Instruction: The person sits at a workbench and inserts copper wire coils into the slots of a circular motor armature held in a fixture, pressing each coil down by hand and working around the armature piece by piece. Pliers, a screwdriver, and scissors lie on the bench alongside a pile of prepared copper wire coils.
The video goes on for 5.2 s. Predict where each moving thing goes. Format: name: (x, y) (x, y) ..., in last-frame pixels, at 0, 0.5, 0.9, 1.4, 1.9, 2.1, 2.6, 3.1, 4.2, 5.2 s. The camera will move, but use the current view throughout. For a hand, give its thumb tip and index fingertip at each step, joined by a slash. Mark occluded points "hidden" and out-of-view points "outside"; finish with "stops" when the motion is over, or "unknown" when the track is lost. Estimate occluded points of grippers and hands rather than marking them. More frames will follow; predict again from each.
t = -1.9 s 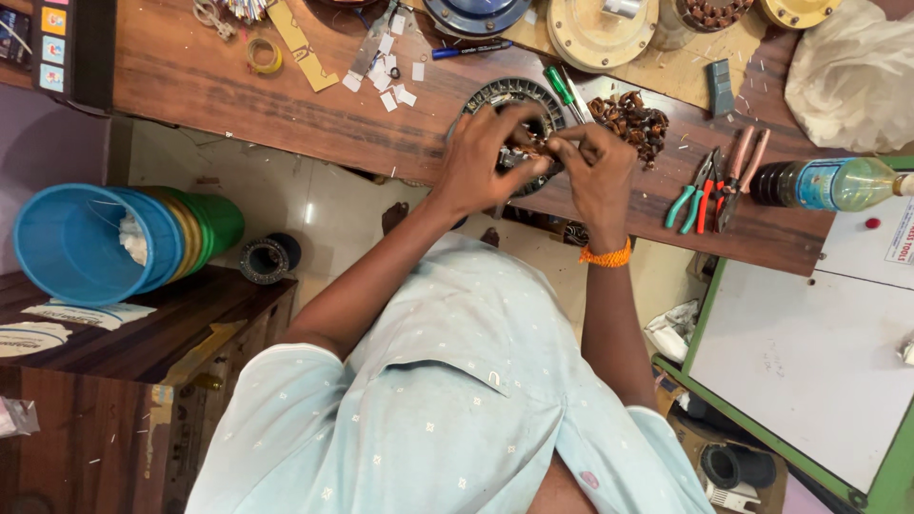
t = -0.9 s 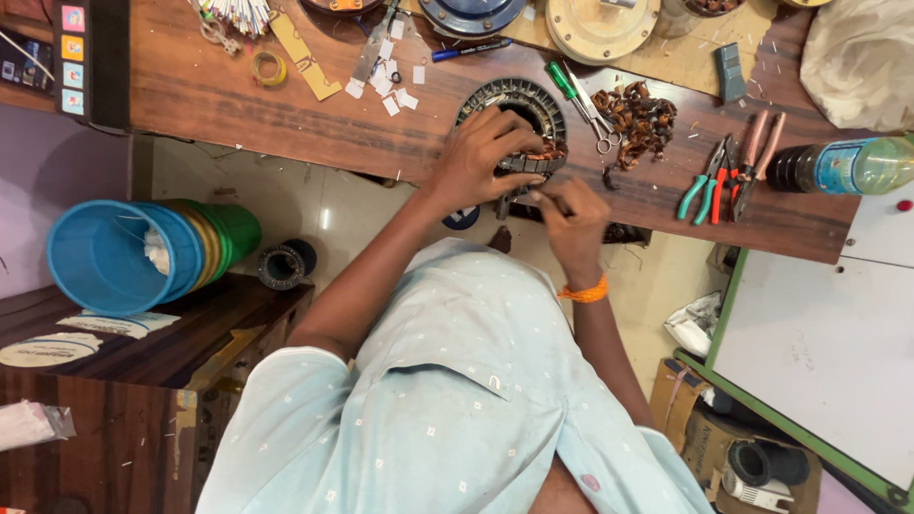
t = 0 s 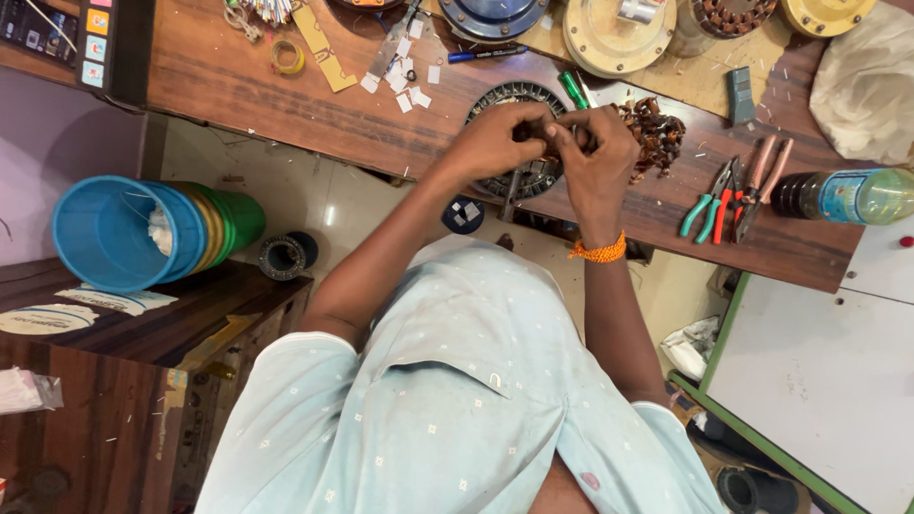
motor armature with shaft and copper windings: (526, 154) (529, 164) (532, 165) (523, 169) (515, 166) (518, 169) (517, 179) (527, 188) (524, 163) (536, 171)
left hand: (546, 146)/(549, 134) (535, 162)/(546, 151) (539, 179)/(553, 146) (539, 181)/(542, 130) (525, 157)/(531, 149) (527, 166)/(532, 158) (519, 184)/(522, 164) (522, 205)/(538, 176) (547, 150)/(554, 137) (538, 187)/(544, 157)
right hand: (552, 127)/(563, 124) (519, 195)/(527, 196) (561, 188)/(567, 186) (548, 140)/(559, 143) (531, 167)/(541, 164) (517, 188)/(527, 188) (509, 202)/(512, 203) (552, 209)/(556, 206) (546, 123)/(558, 130) (561, 184)/(567, 182)

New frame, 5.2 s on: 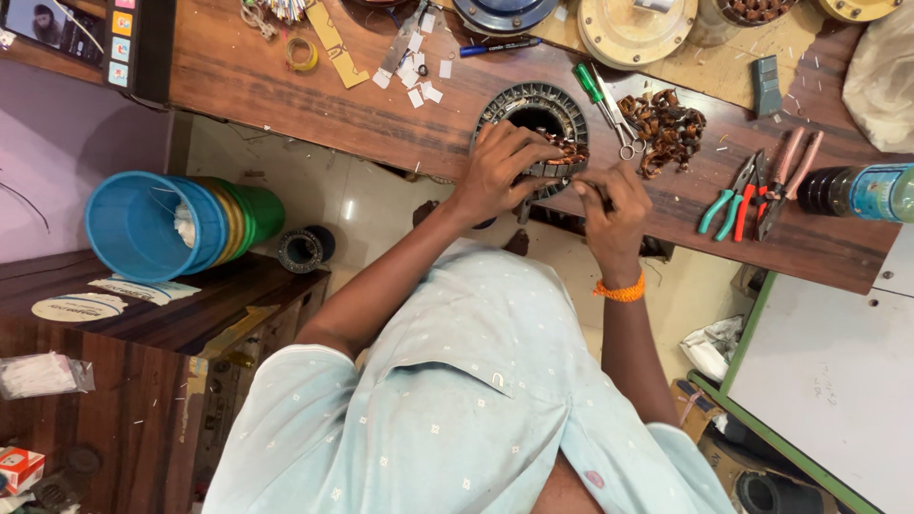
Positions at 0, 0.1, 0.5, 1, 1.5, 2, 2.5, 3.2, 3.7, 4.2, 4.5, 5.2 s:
left hand: (552, 181)/(558, 151) (551, 180)/(556, 150) (550, 173)/(555, 146) (562, 137)/(557, 100) (545, 154)/(552, 146) (556, 186)/(560, 150) (563, 169)/(557, 131) (574, 145)/(570, 126) (560, 161)/(564, 153) (549, 173)/(553, 156) (548, 194)/(548, 150) (549, 189)/(544, 155)
right hand: (575, 179)/(582, 177) (571, 167)/(579, 168) (569, 151)/(579, 156) (556, 108)/(567, 106) (548, 179)/(559, 180) (575, 192)/(577, 190) (574, 140)/(580, 134) (575, 120)/(585, 122) (548, 177)/(558, 174) (530, 193)/(538, 192) (575, 195)/(576, 191) (575, 161)/(583, 167)

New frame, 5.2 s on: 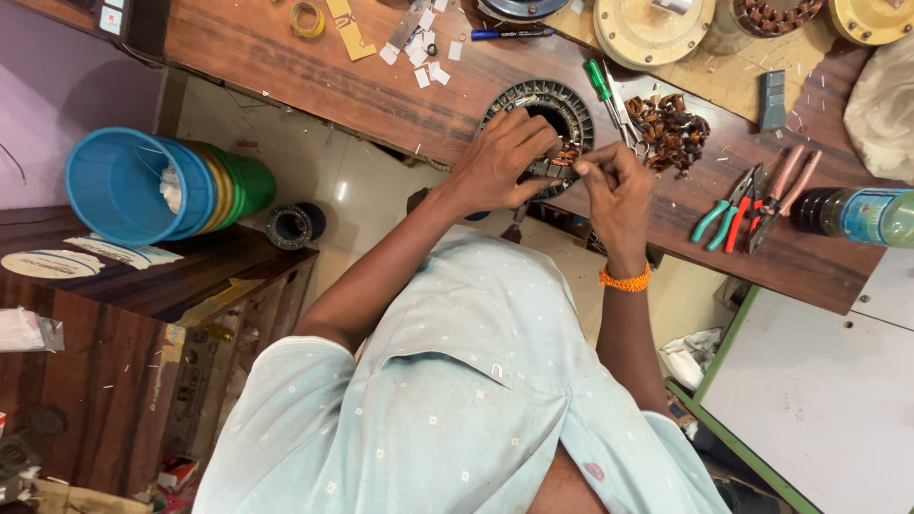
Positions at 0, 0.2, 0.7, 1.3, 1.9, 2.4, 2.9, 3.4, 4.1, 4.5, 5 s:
motor armature with shaft and copper windings: (548, 167) (551, 163) (543, 162) (554, 169) (557, 164) (552, 160) (551, 140) (555, 145) (558, 150) (559, 139) (548, 147)
left hand: (550, 184)/(549, 149) (565, 177)/(549, 142) (548, 163)/(553, 154) (561, 192)/(558, 151) (555, 179)/(557, 150) (556, 174)/(559, 145) (588, 115)/(594, 98) (567, 141)/(576, 133) (560, 165)/(558, 139) (579, 132)/(568, 104) (551, 138)/(557, 131)
right hand: (578, 158)/(586, 165) (576, 135)/(588, 140) (561, 174)/(572, 170) (565, 189)/(570, 187) (583, 176)/(590, 178) (579, 120)/(584, 117) (583, 85)/(598, 89) (536, 171)/(544, 173) (589, 145)/(594, 143) (588, 109)/(591, 108) (545, 170)/(557, 169)

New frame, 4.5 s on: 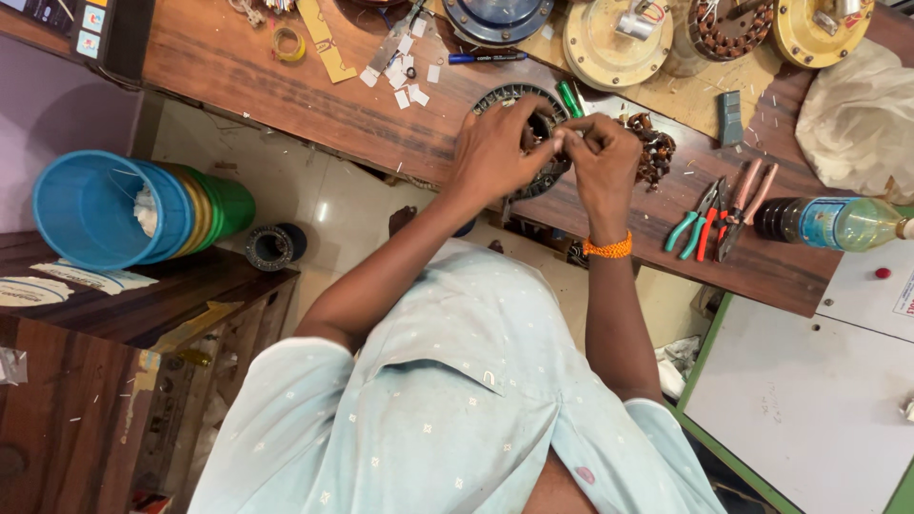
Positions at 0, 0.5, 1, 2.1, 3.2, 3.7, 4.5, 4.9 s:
motor armature with shaft and copper windings: (534, 157) (524, 164) (533, 170) (527, 168) (532, 165) (527, 160) (525, 171) (531, 177)
left hand: (553, 151)/(542, 124) (526, 156)/(532, 149) (533, 186)/(529, 156) (525, 157)/(531, 153) (529, 180)/(532, 150) (547, 170)/(528, 136) (525, 168)/(530, 154) (536, 193)/(532, 159)
right hand: (561, 128)/(563, 128) (522, 187)/(533, 186) (569, 197)/(570, 193) (530, 182)/(541, 178) (564, 155)/(569, 154) (553, 123)/(561, 124) (518, 198)/(520, 196) (571, 199)/(571, 194)

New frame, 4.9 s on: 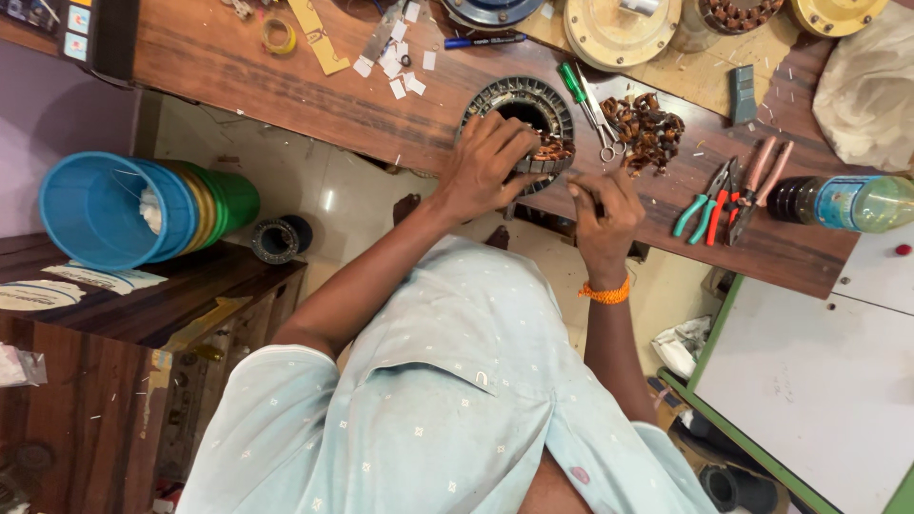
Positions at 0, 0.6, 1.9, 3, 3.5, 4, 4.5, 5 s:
left hand: (539, 179)/(534, 144) (547, 171)/(536, 136) (542, 178)/(543, 146) (530, 157)/(537, 150) (540, 188)/(547, 150) (540, 177)/(543, 150) (539, 183)/(542, 152) (547, 143)/(552, 137)
right hand: (575, 184)/(576, 180) (561, 114)/(566, 115) (569, 187)/(571, 187) (535, 184)/(543, 178) (564, 194)/(567, 192) (565, 147)/(570, 145) (565, 124)/(569, 130) (560, 137)/(569, 134)

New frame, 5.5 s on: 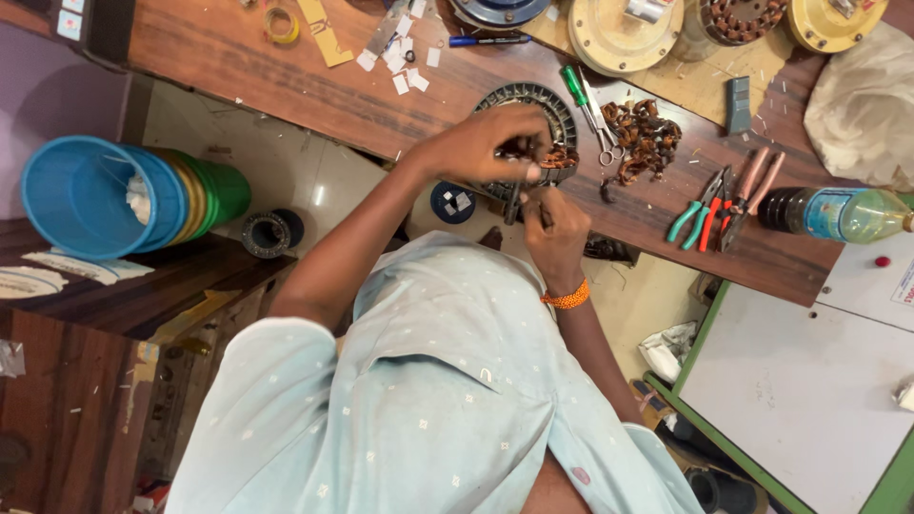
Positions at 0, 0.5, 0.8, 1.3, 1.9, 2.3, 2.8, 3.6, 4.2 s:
left hand: (538, 175)/(539, 151) (540, 184)/(543, 157) (560, 152)/(550, 112) (532, 157)/(537, 151) (539, 187)/(536, 156) (560, 152)/(542, 126) (557, 158)/(554, 134) (531, 188)/(536, 153) (533, 184)/(539, 156)
right hand: (527, 194)/(531, 196) (572, 167)/(583, 170) (565, 128)/(575, 129) (523, 190)/(533, 188) (570, 189)/(576, 185) (565, 145)/(572, 134) (572, 130)/(581, 129) (531, 197)/(536, 196) (559, 177)/(567, 175)

